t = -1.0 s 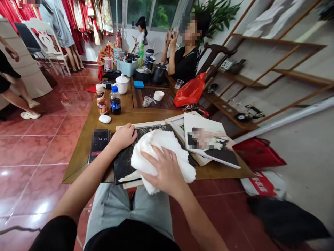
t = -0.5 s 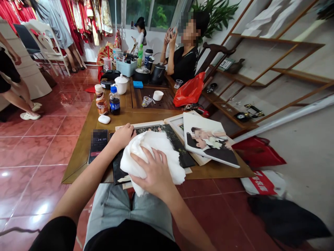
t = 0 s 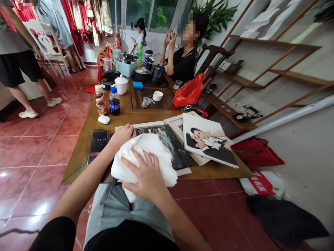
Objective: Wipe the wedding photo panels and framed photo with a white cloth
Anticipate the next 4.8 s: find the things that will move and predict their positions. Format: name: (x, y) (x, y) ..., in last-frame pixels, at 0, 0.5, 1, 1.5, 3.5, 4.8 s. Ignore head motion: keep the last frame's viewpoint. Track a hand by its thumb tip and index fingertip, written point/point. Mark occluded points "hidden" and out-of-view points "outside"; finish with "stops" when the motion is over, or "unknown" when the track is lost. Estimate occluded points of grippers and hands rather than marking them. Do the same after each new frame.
white cloth: (145, 163) (153, 168) (214, 139) (217, 142) stops
dark wedding photo panel with white back and stand: (151, 153) (151, 153) (151, 153) (151, 153) (243, 129) (152, 155)
left hand: (135, 131)/(133, 133) (135, 131)/(133, 133) (135, 131)/(132, 132) (135, 131)/(132, 133) (122, 109)/(133, 111) (142, 130)/(140, 128)
right hand: (122, 181)/(122, 158) (139, 196)/(135, 171) (200, 137)/(201, 127) (152, 177)/(147, 160) (237, 160)/(210, 128) (164, 170)/(156, 167)

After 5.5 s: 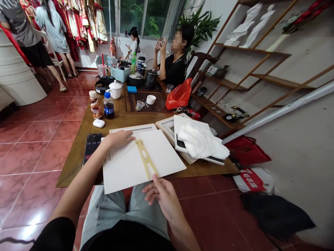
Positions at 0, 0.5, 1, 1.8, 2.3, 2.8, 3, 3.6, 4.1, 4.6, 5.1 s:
white cloth: (201, 141) (201, 141) (201, 141) (199, 140) (187, 148) (164, 147) (159, 141) (169, 156) (153, 141) (162, 160) (157, 141)
right hand: (153, 173)/(148, 188) (153, 172)/(150, 186) (154, 174)/(151, 185) (182, 140)/(190, 126) (183, 161)/(180, 146) (152, 159)/(147, 141) (146, 152)/(143, 135) (158, 171)/(152, 152) (142, 153)/(137, 139) (154, 187)/(144, 165) (143, 150)/(141, 136)

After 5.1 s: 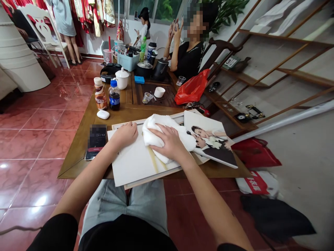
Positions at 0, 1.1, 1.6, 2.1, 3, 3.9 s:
white cloth: (166, 137) (174, 137) (188, 160) (149, 164) (172, 157) (185, 158)
right hand: (149, 146)/(147, 130) (156, 140)/(158, 128) (169, 165)/(168, 151) (131, 196)/(124, 167) (153, 171)/(151, 153) (168, 164)/(168, 149)

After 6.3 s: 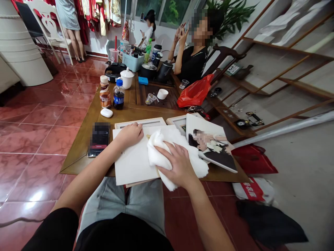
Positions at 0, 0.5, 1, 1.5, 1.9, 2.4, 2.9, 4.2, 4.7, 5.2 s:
white cloth: (174, 155) (170, 147) (174, 153) (170, 148) (175, 156) (170, 146) (173, 151) (168, 144) (174, 154) (170, 145)
right hand: (155, 163)/(153, 147) (152, 155)/(150, 141) (155, 162)/(153, 146) (152, 154)/(151, 140) (156, 162)/(154, 148) (152, 152)/(151, 138) (153, 155)/(153, 142) (149, 146)/(150, 134) (155, 159)/(156, 145) (151, 150)/(152, 137)

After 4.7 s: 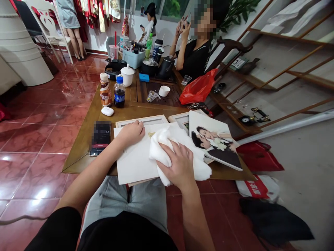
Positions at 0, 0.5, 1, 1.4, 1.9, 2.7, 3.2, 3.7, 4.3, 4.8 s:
white cloth: (177, 152) (172, 143) (178, 153) (171, 142) (178, 153) (168, 140) (174, 147) (174, 147) (174, 156) (168, 153)
right hand: (157, 157)/(158, 143) (153, 148)/(154, 135) (157, 159)/(158, 145) (152, 146)/(153, 134) (158, 158)/(159, 145) (149, 140)/(152, 128) (153, 149)/(156, 136) (153, 150)/(154, 137) (154, 168)/(151, 150) (146, 160)/(146, 145)

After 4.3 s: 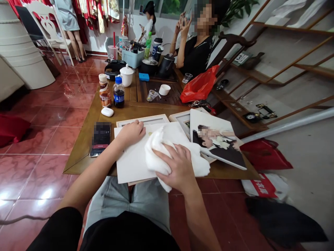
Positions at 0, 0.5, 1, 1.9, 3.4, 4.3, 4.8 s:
white cloth: (175, 156) (169, 153) (160, 156) (154, 156) (145, 157) (179, 159) (170, 143)
right hand: (154, 168)/(151, 150) (147, 160)/(147, 145) (146, 181)/(140, 162) (140, 185)/(132, 165) (125, 188)/(121, 164) (159, 172)/(157, 154) (151, 148)/(150, 134)

